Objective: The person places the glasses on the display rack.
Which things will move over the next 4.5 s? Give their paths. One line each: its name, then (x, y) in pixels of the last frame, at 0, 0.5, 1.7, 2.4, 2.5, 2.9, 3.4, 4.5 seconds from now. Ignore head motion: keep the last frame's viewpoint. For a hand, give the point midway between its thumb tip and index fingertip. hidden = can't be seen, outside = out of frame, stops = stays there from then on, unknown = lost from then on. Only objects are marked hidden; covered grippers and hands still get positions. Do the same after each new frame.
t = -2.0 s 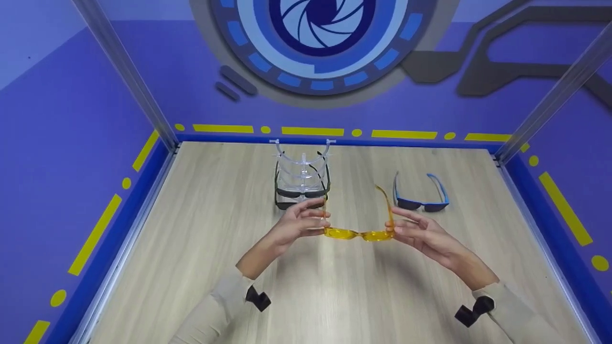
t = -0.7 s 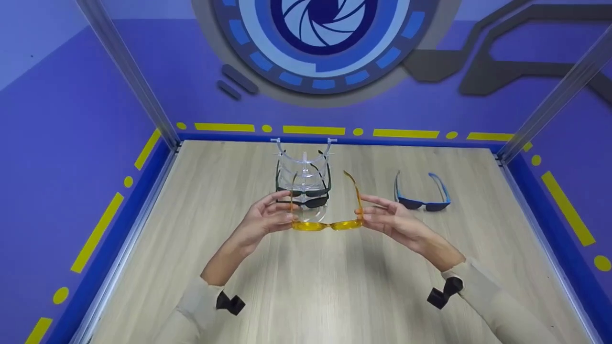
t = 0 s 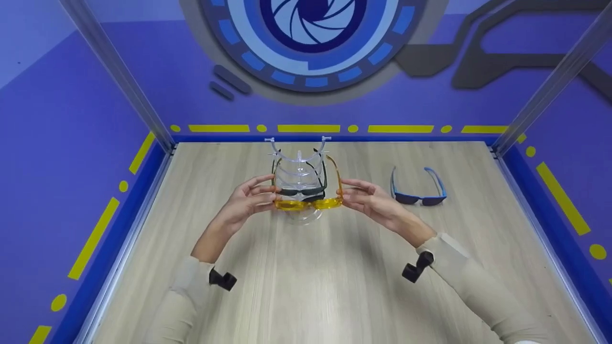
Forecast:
yellow-tinted glasses: (309, 204) (305, 189) (299, 177) stops
left hand: (278, 189) (276, 176) (272, 167) (273, 169) (270, 169) (258, 184) (270, 197) (278, 193)
right hand: (347, 193) (341, 178) (332, 170) (334, 173) (335, 173) (347, 185) (338, 196) (331, 196)

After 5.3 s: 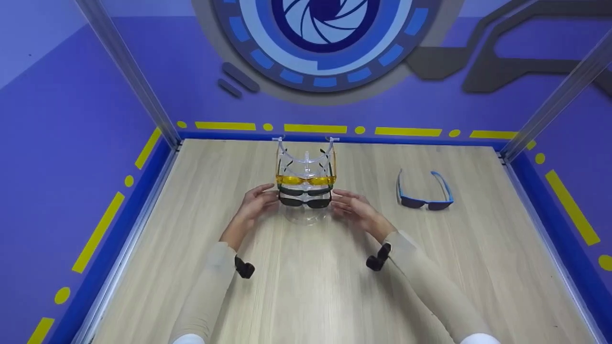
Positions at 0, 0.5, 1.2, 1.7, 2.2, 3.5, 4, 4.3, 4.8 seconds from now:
blue-framed sunglasses: (426, 203) (426, 203) (426, 203) (426, 203) (426, 203) (426, 203) (425, 204) (421, 210) (405, 227)
left hand: (279, 194) (274, 206) (314, 226) (343, 230) (367, 218) (398, 193) (402, 195) (399, 198) (383, 213)
right hand: (341, 199) (357, 205) (406, 216) (432, 224) (453, 218) (461, 198) (453, 197) (450, 202) (435, 217)

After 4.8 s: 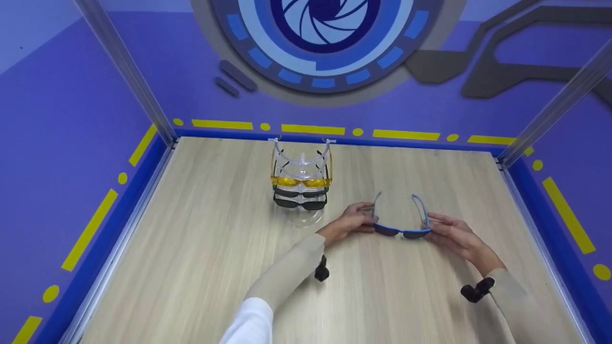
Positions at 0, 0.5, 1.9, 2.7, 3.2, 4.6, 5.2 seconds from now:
blue-framed sunglasses: (401, 231) (375, 253) (387, 232) (384, 206) (364, 188) (307, 171) (301, 168)
left hand: (379, 216) (353, 235) (355, 211) (351, 182) (331, 164) (278, 152) (273, 152)
right hand: (431, 222) (407, 240) (425, 221) (426, 199) (407, 179) (346, 162) (338, 160)

